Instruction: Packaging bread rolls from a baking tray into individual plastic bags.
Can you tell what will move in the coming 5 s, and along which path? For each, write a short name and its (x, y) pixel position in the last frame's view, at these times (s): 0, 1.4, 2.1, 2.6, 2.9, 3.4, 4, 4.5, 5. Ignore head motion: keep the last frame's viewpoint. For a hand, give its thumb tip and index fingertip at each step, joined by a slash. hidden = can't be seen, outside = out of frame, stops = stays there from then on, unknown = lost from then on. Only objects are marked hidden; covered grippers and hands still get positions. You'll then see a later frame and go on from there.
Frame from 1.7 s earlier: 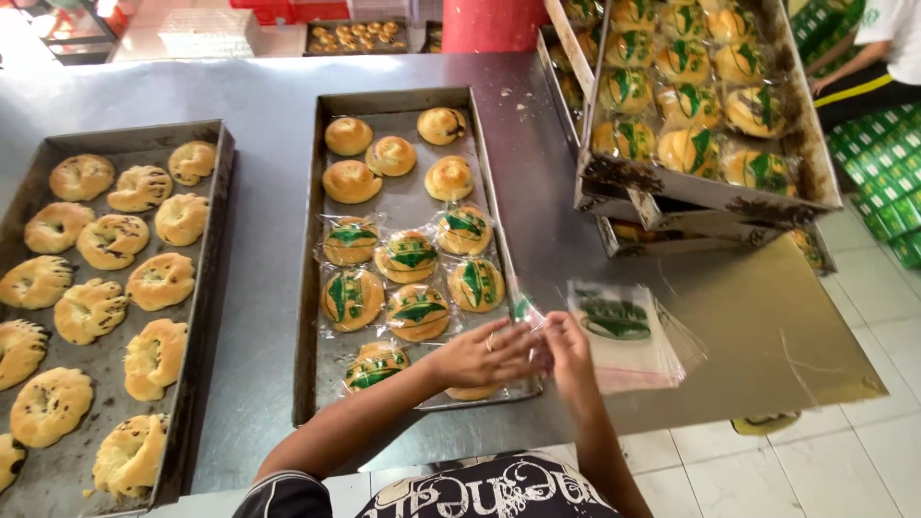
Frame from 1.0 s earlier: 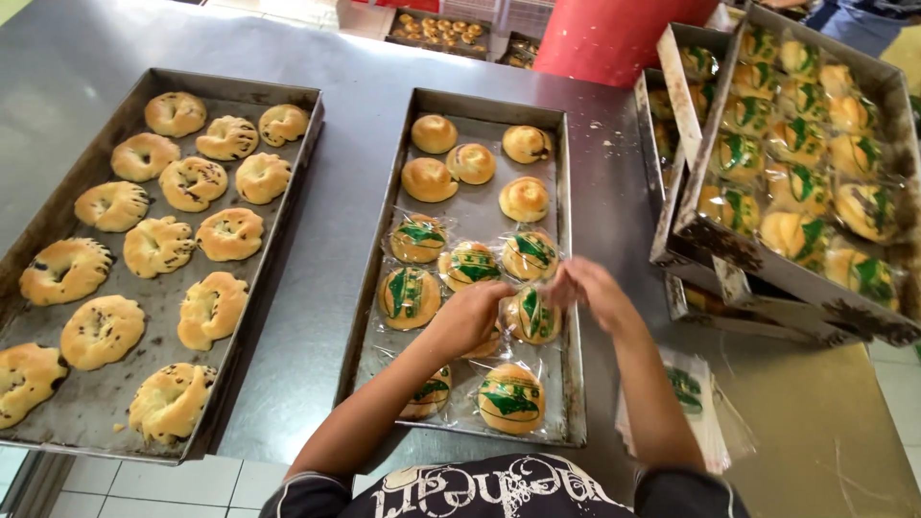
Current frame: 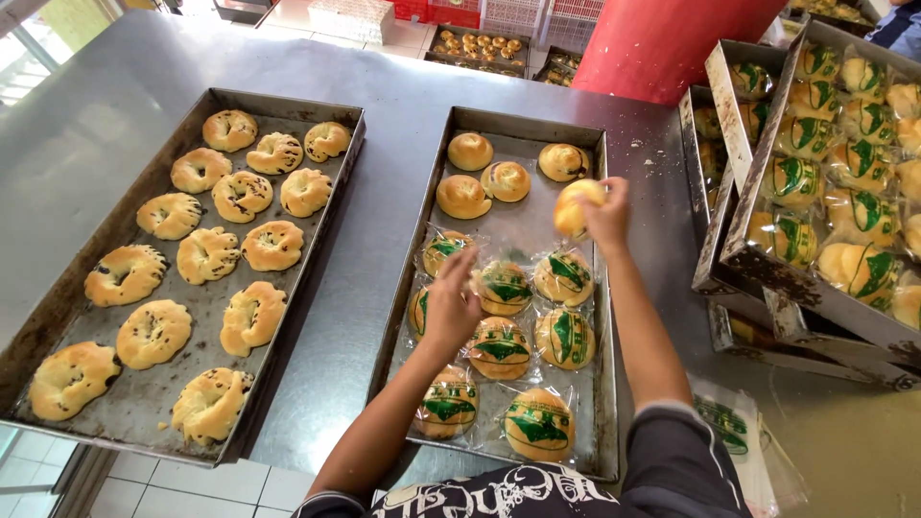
round golden bread roll: (577, 207) (555, 346) (563, 374) (556, 381) (556, 369) (554, 376) (563, 387) (567, 392) (547, 362)
clear plastic bag with green logo: (498, 273) (553, 338) (564, 366) (558, 374) (557, 364) (558, 367) (564, 378) (568, 388) (554, 355)
left hand: (467, 293)/(481, 244) (514, 348)/(547, 295) (548, 334)/(556, 325) (542, 332)/(548, 341) (532, 315)/(538, 328) (531, 320)/(544, 315) (541, 337)/(560, 312) (549, 345)/(568, 328) (517, 304)/(535, 297)
right hand: (575, 200)/(599, 186) (557, 379)/(591, 320) (589, 348)/(576, 347) (601, 353)/(569, 338) (590, 351)/(575, 342) (592, 336)/(602, 318) (585, 299)/(584, 302) (588, 314)/(578, 323) (684, 347)/(690, 332)

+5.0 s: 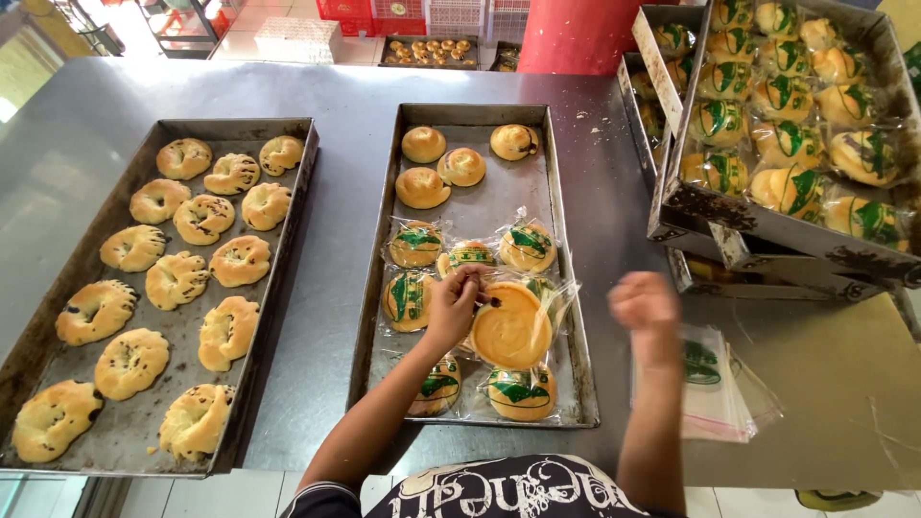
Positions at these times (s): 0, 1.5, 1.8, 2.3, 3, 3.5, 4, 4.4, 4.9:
round golden bread roll: (509, 327) (528, 219) (503, 197) stops
clear plastic bag with green logo: (515, 319) (526, 216) (505, 193) (512, 197) stops
clear plastic bag with green logo: (699, 368) (699, 368) (699, 368) (699, 368) (699, 368) (699, 368) (699, 368) (694, 363) (588, 392)
left hand: (476, 279)/(492, 270) (448, 268)/(461, 284) (448, 270)/(462, 291) (468, 279)/(469, 290) (468, 296)/(474, 273) (365, 384)/(350, 361) (360, 396)/(359, 365) (362, 400)/(365, 371) (498, 436)/(478, 397)
right hand: (635, 294)/(641, 280) (541, 199)/(541, 205) (509, 215)/(502, 218) (688, 354)/(667, 336) (779, 469)/(788, 473) (669, 394)/(720, 383) (675, 390)/(709, 378) (700, 396)/(704, 392) (570, 423)/(570, 430)

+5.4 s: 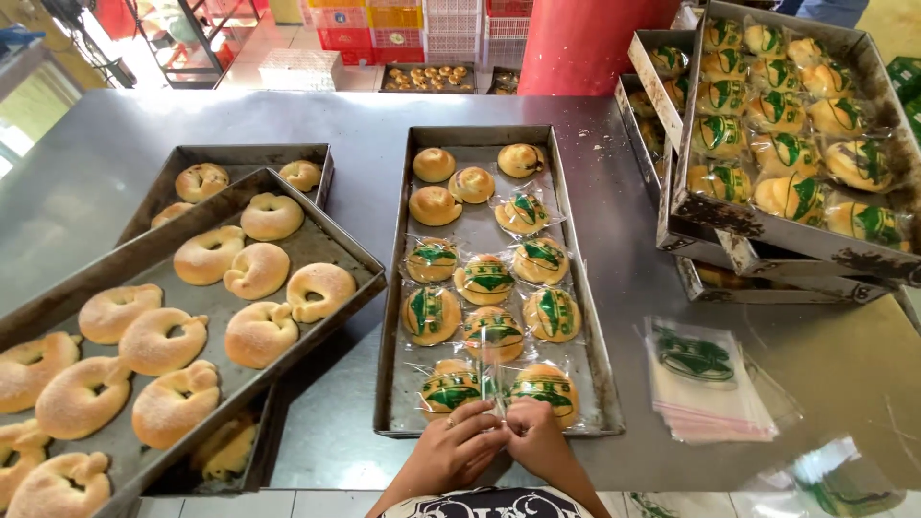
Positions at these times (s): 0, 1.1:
clear plastic bag with green logo: (492, 377) (402, 361)
left hand: (495, 450)/(508, 433) (385, 404)/(391, 390)
right hand: (503, 432)/(519, 439) (537, 470)/(548, 477)

